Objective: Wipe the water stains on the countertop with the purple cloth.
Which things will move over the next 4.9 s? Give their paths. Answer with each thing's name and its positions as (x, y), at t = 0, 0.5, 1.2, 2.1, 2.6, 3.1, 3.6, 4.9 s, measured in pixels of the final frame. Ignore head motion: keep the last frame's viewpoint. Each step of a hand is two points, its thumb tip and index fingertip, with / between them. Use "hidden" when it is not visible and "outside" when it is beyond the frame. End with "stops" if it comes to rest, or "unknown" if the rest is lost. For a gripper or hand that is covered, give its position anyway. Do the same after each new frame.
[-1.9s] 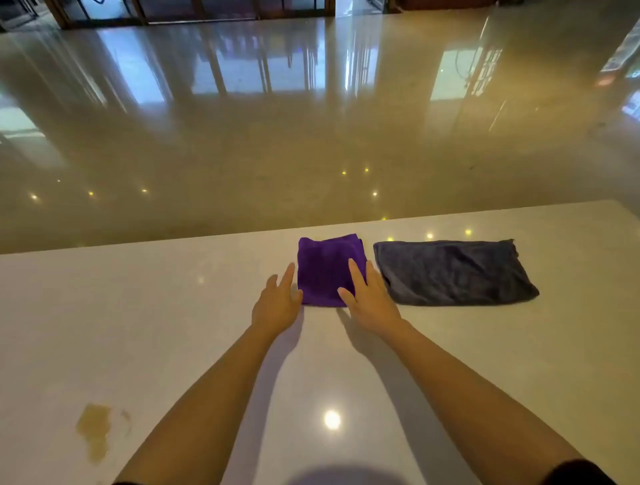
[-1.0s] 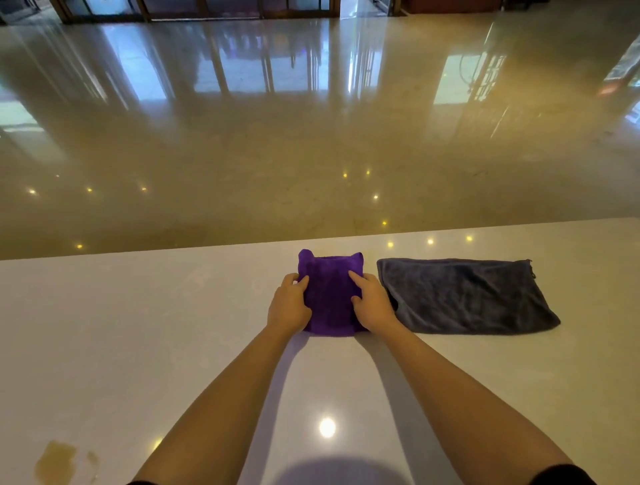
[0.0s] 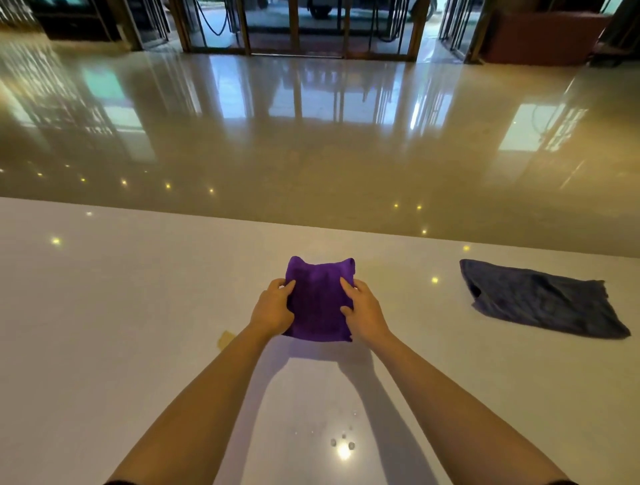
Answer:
purple cloth: (320, 300) (299, 302) (298, 308) (308, 299) (286, 304) (245, 338) (242, 370) (343, 366)
left hand: (286, 311)/(293, 278) (269, 300)/(276, 281) (214, 317)/(213, 291) (179, 341)/(181, 320) (176, 342)/(180, 318) (193, 344)/(190, 318) stops
right hand: (346, 304)/(342, 274) (324, 308)/(325, 287) (274, 305)/(295, 277) (283, 291)/(293, 270) (261, 302)/(260, 284) (218, 341)/(215, 321) (213, 385)/(212, 352) (314, 369)/(335, 334)

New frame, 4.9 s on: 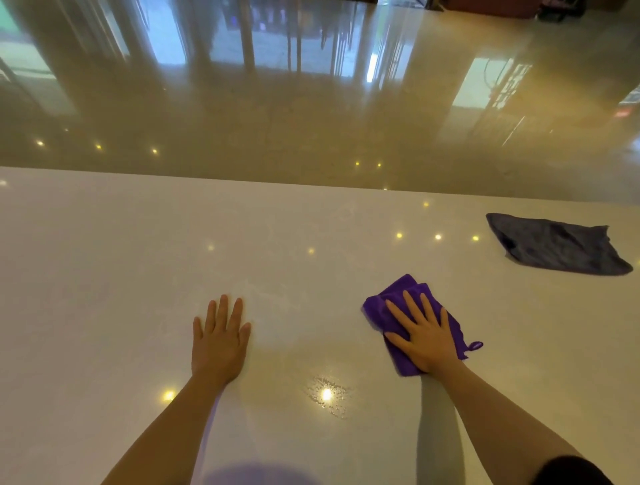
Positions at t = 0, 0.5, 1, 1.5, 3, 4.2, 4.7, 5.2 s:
purple cloth: (413, 325) (413, 316) (349, 338) (318, 349) (323, 343) (484, 235) (464, 235) (464, 235)
left hand: (244, 323)/(233, 295) (245, 322)/(234, 294) (244, 321)/(233, 294) (246, 322)/(234, 293) (293, 337)/(295, 300) (450, 232)/(451, 205) (437, 230)/(433, 212) (514, 221)/(506, 209)
right hand: (387, 331)/(394, 295) (387, 307)/(394, 282) (315, 333)/(326, 302) (276, 345)/(296, 312) (355, 331)/(344, 314) (511, 233)/(497, 204) (485, 232)/(475, 209) (552, 225)/(554, 207)

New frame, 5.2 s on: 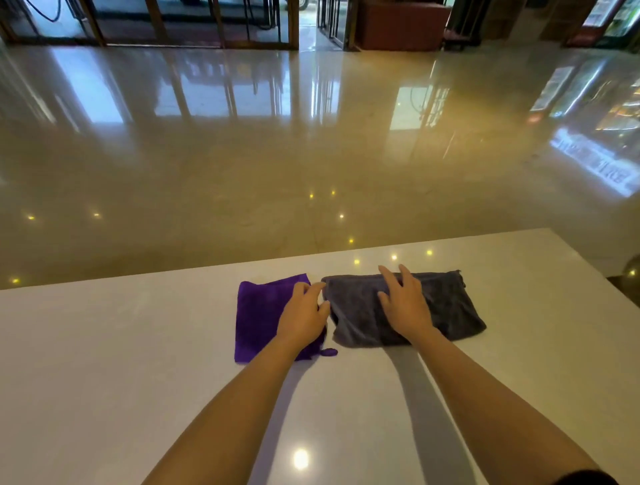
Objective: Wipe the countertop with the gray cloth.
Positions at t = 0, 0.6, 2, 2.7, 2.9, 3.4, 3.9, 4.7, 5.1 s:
gray cloth: (400, 309) (393, 310) (109, 442) outside outside outside outside outside outside
left hand: (325, 296)/(322, 277) (350, 308)/(349, 298) outside outside outside outside outside outside outside
right hand: (380, 289)/(383, 264) (450, 304)/(449, 283) (208, 394)/(218, 375) outside/(145, 459) outside/(151, 459) outside/(38, 454) outside/(40, 438) outside outside/(16, 454)

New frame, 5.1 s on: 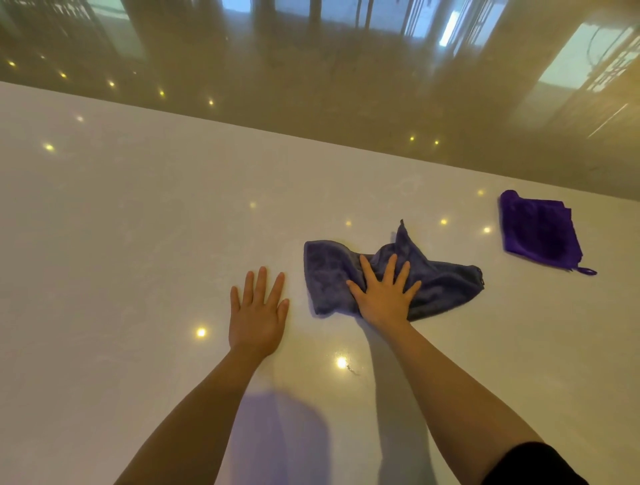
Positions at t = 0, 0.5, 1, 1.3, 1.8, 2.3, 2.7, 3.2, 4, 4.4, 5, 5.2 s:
gray cloth: (390, 280) (376, 289) (370, 290) (372, 290) (363, 290) (341, 309) (332, 348) (384, 389) (507, 346) (489, 329) (353, 293) (327, 296)
right hand: (346, 279)/(365, 253) (333, 304)/(343, 274) (342, 313)/(334, 282) (334, 309)/(346, 261) (345, 296)/(362, 258) (339, 315)/(333, 287) (321, 362)/(318, 331) (378, 400)/(377, 374) (507, 356)/(514, 332) (477, 331)/(492, 310) (339, 301)/(348, 272) (310, 308)/(316, 275)

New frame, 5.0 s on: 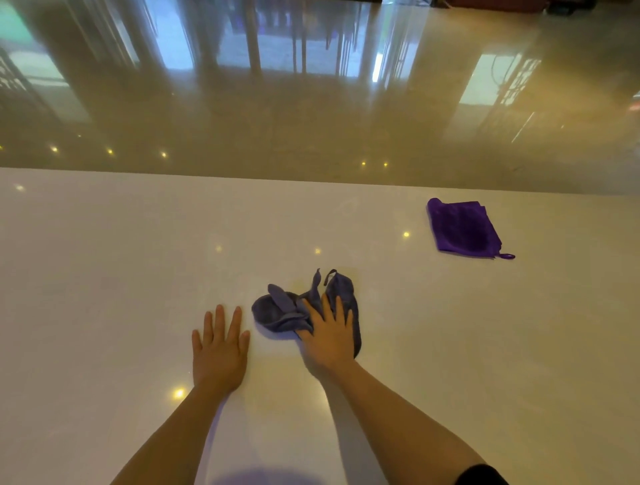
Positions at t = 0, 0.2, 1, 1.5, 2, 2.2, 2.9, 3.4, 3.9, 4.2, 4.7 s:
gray cloth: (310, 312) (286, 319) (304, 264) (330, 252) (308, 323) (295, 351) (302, 365) (319, 356) (464, 279) (556, 252) (580, 221)
left hand: (244, 331)/(233, 304) (248, 334)/(233, 307) (242, 329)/(231, 302) (243, 330)/(228, 304) (244, 330)/(235, 304) (245, 335)/(235, 305) (292, 358)/(268, 322) (289, 344)/(296, 331) (433, 264)/(431, 263) (530, 239)/(513, 234) (558, 217)/(545, 209)
right hand: (297, 322)/(302, 294) (270, 334)/(272, 301) (310, 269)/(299, 249) (330, 259)/(320, 242) (294, 334)/(294, 305) (280, 364)/(281, 331) (292, 365)/(315, 311) (335, 340)/(339, 329) (486, 273)/(494, 265) (581, 247)/(585, 238) (600, 213)/(603, 203)

